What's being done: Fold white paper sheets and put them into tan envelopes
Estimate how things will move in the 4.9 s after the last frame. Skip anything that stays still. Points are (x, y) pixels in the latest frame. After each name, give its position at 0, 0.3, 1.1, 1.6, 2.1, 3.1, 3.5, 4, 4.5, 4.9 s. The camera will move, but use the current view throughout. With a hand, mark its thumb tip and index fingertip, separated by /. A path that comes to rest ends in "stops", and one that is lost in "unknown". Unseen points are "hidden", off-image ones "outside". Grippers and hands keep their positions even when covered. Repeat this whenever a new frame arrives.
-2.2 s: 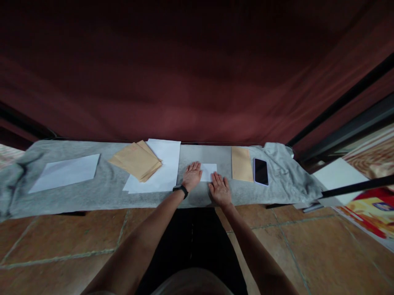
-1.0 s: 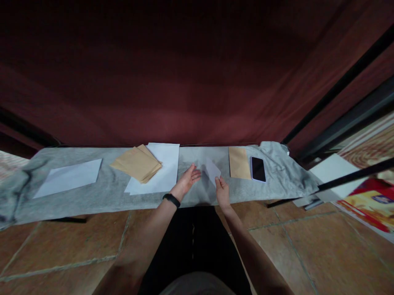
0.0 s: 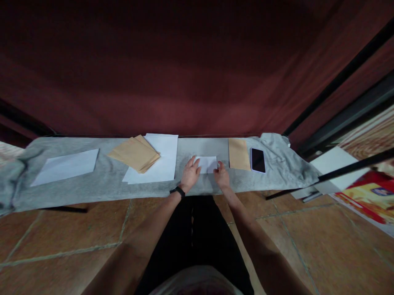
tan envelope: (130, 154) (130, 154) (130, 154) (130, 154) (130, 154) (130, 154) (129, 152) (129, 151) (150, 157) (170, 163)
left hand: (200, 168)/(201, 160) (204, 180)/(205, 171) (202, 179)/(201, 168) (206, 169)/(206, 160) (204, 169)/(204, 161) (143, 162)/(128, 165) (140, 164)/(129, 165) (138, 166)/(130, 166) unknown
right hand: (217, 170)/(218, 162) (215, 169)/(217, 163) (209, 177)/(211, 167) (211, 175)/(211, 167) (205, 168)/(206, 160) (207, 167)/(210, 158) (207, 167)/(211, 159) (207, 166)/(211, 159) (207, 166)/(211, 159) (205, 169)/(204, 164)

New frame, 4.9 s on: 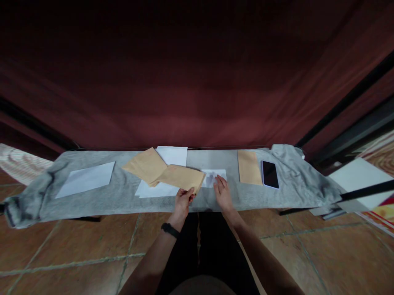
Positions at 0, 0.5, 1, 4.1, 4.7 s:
tan envelope: (181, 178) (186, 184) (197, 191) (194, 190) (185, 186)
left hand: (197, 188)/(189, 194) (202, 197)/(197, 199) (209, 216)/(207, 208) (198, 201)/(208, 182) (190, 197)/(190, 173)
right hand: (215, 184)/(213, 178) (204, 191)/(201, 191) unknown

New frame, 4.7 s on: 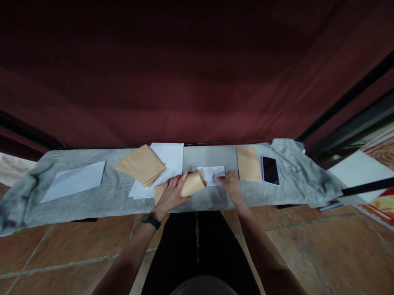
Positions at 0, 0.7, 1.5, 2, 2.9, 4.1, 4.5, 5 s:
folded white paper: (212, 175) (211, 176) (215, 181) (218, 184) (216, 180) (220, 181) hidden hidden
tan envelope: (182, 186) (180, 188) (181, 189) (182, 190) (194, 187) (198, 184) (204, 169) (201, 168)
left hand: (188, 197)/(187, 172) (188, 197)/(185, 174) (189, 200)/(185, 176) (189, 203)/(186, 176) (202, 200)/(203, 174) (202, 195)/(209, 173) (202, 183)/(199, 182) (206, 179)/(204, 180)
right hand: (219, 178)/(225, 175) (221, 179)/(225, 177) (226, 183)/(225, 185) (229, 187)/(231, 191) (214, 187)/(210, 190) (215, 186)/(213, 186) (218, 179)/(215, 179) (214, 179)/(213, 179)

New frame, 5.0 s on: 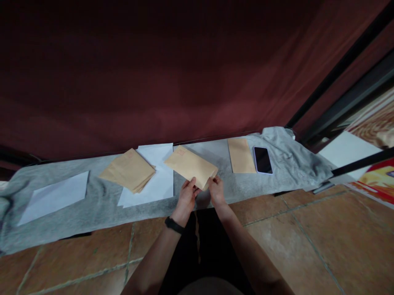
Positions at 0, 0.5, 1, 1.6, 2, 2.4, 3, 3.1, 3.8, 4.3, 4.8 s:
left hand: (197, 178)/(195, 179) (195, 176)/(193, 176) (189, 172)/(187, 166) (201, 158)/(201, 150) (202, 161)/(204, 152) (205, 176)/(207, 166) (199, 185)/(206, 181) (198, 185)/(204, 182) (200, 185)/(204, 179) (200, 185)/(204, 179) (196, 175)/(199, 176)
right hand: (206, 177)/(205, 176) (207, 178)/(206, 179) (212, 172)/(208, 169) (206, 175)/(200, 170) (206, 174)/(201, 170) (209, 172)/(204, 171) (194, 164)/(190, 160) (194, 162)/(191, 156) (195, 168)/(192, 160) (199, 174)/(193, 172) (203, 175)/(197, 171)

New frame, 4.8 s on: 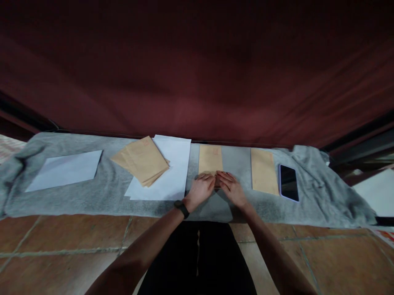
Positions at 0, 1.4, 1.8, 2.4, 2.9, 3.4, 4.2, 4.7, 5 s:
left hand: (213, 182)/(215, 183) (220, 165)/(223, 156) (220, 169)/(223, 161) (218, 179)/(222, 172) (217, 193)/(220, 179) (211, 188)/(217, 182) (209, 187)/(217, 182) (208, 188)/(215, 182) (212, 199)/(217, 188)
right hand: (221, 183)/(214, 176) (220, 183)/(214, 177) (221, 183)/(215, 178) (222, 183)/(217, 183) (222, 184)/(217, 183) (221, 179)/(215, 176) (219, 165)/(216, 159) (215, 200)/(216, 186) (218, 199)/(216, 186)

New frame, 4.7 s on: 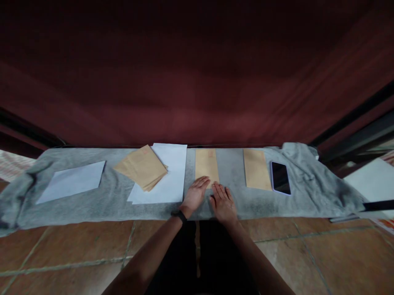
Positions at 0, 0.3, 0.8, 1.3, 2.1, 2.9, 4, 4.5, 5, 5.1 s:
left hand: (204, 189)/(211, 182) (209, 199)/(213, 187) (208, 201)/(204, 185) stops
right hand: (211, 199)/(212, 186) (214, 198)/(211, 186) (215, 198)/(217, 186) (208, 199)/(207, 188) (208, 182)/(207, 173) (207, 165)/(211, 156) (203, 164)/(206, 154) (211, 179)/(212, 171) (211, 200)/(212, 187) (211, 200)/(213, 187)

